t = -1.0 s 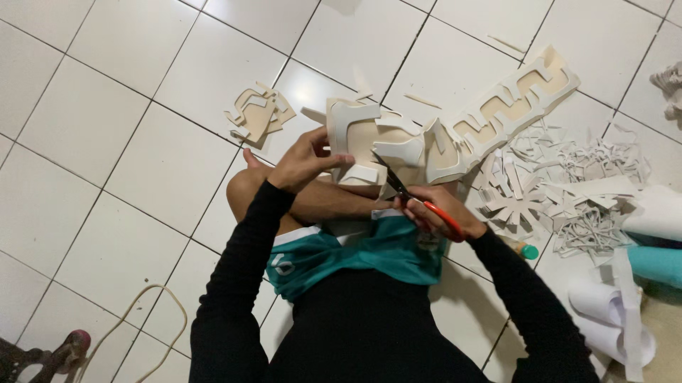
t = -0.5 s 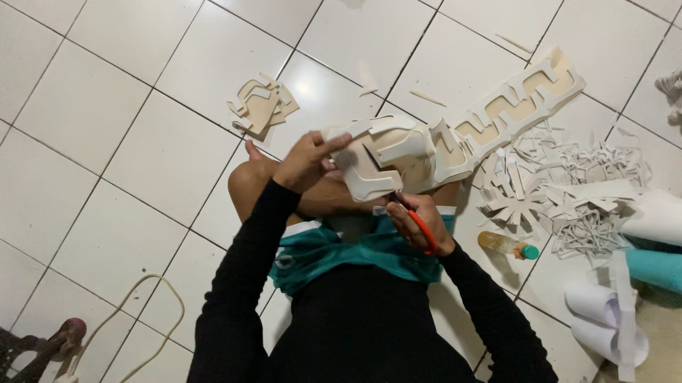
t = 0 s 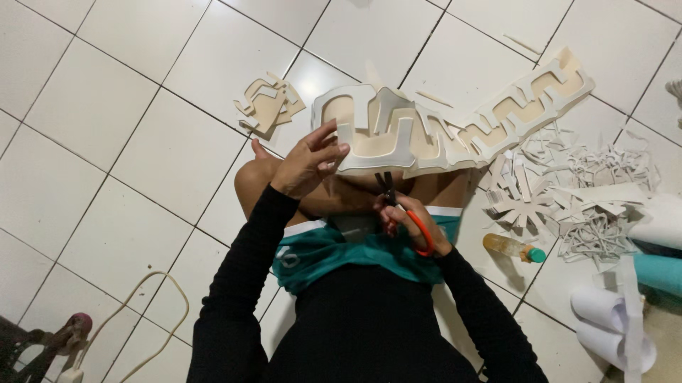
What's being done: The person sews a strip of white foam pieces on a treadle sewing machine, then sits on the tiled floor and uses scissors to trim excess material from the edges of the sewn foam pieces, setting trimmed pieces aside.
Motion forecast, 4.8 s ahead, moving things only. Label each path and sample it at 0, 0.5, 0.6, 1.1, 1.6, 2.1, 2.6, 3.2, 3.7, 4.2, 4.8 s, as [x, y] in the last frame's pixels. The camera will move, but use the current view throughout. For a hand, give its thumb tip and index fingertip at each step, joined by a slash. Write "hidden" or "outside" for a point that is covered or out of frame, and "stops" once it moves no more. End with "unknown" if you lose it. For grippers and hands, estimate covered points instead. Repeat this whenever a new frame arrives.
orange-handled scissors: [395, 204] [406, 214] [401, 211] [383, 210] [376, 201] [383, 187] [372, 186] [379, 193] [381, 192] [382, 190] [385, 194]
long strip of sewn white foam pieces: [469, 136] [467, 130] [467, 129] [463, 133] [451, 126] [448, 113] stops
U-shaped white foam piece with beige backing: [375, 152] [383, 181] [384, 180] [380, 188] [324, 219] [302, 127] [303, 137] [316, 126] [341, 150] [347, 166] [332, 184]
left hand: [342, 146]/[348, 121] [348, 164]/[342, 133] [350, 167]/[342, 136] [346, 175]/[340, 142] [316, 192]/[319, 149] [321, 150]/[318, 136] [327, 148]/[323, 136] [335, 165]/[329, 141] [348, 163]/[347, 155] [332, 143]/[334, 125] [337, 161]/[342, 138]
right hand: [388, 208]/[377, 210] [381, 205]/[373, 206] [376, 201]/[372, 208] [370, 207]/[368, 220] [372, 209]/[372, 216] [373, 188]/[373, 196] [366, 189]/[360, 195] [379, 201]/[376, 207] [376, 197]/[366, 201] [373, 196]/[365, 185] [382, 202]/[377, 207]

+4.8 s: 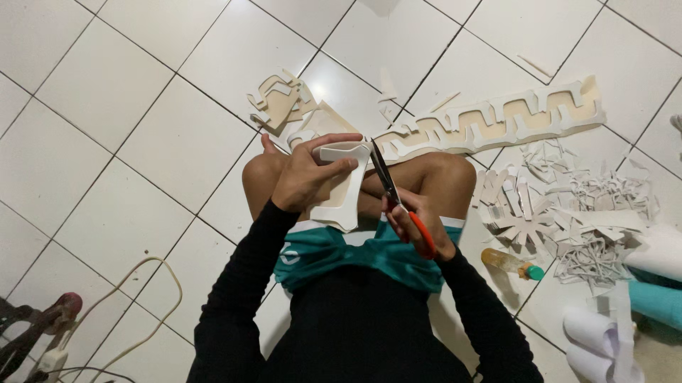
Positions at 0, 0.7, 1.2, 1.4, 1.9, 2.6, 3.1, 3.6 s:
orange-handled scissors: [396, 201] [396, 206] [398, 206] [415, 188] [399, 206] [414, 213] [447, 233] [433, 225]
long strip of sewn white foam pieces: [465, 126] [465, 126] [465, 126] [465, 126] [465, 126] [465, 126] [500, 131] [469, 175]
U-shaped white foam piece with beige backing: [343, 186] [332, 192] [331, 191] [270, 75] [285, 98] [302, 52] stops
left hand: [353, 163]/[359, 142] [347, 171]/[350, 156] [329, 151]/[331, 138] [252, 83]/[244, 76] [297, 114]/[266, 97] [370, 143]/[379, 151] [432, 170]/[436, 169] [395, 192]/[398, 188]
right hand: [393, 208]/[386, 213] [391, 216]/[388, 219] [395, 205]/[394, 220] [415, 191]/[404, 204] [401, 204]/[391, 218] [413, 214]/[401, 225] [445, 233]/[430, 240] [423, 220]/[424, 238]

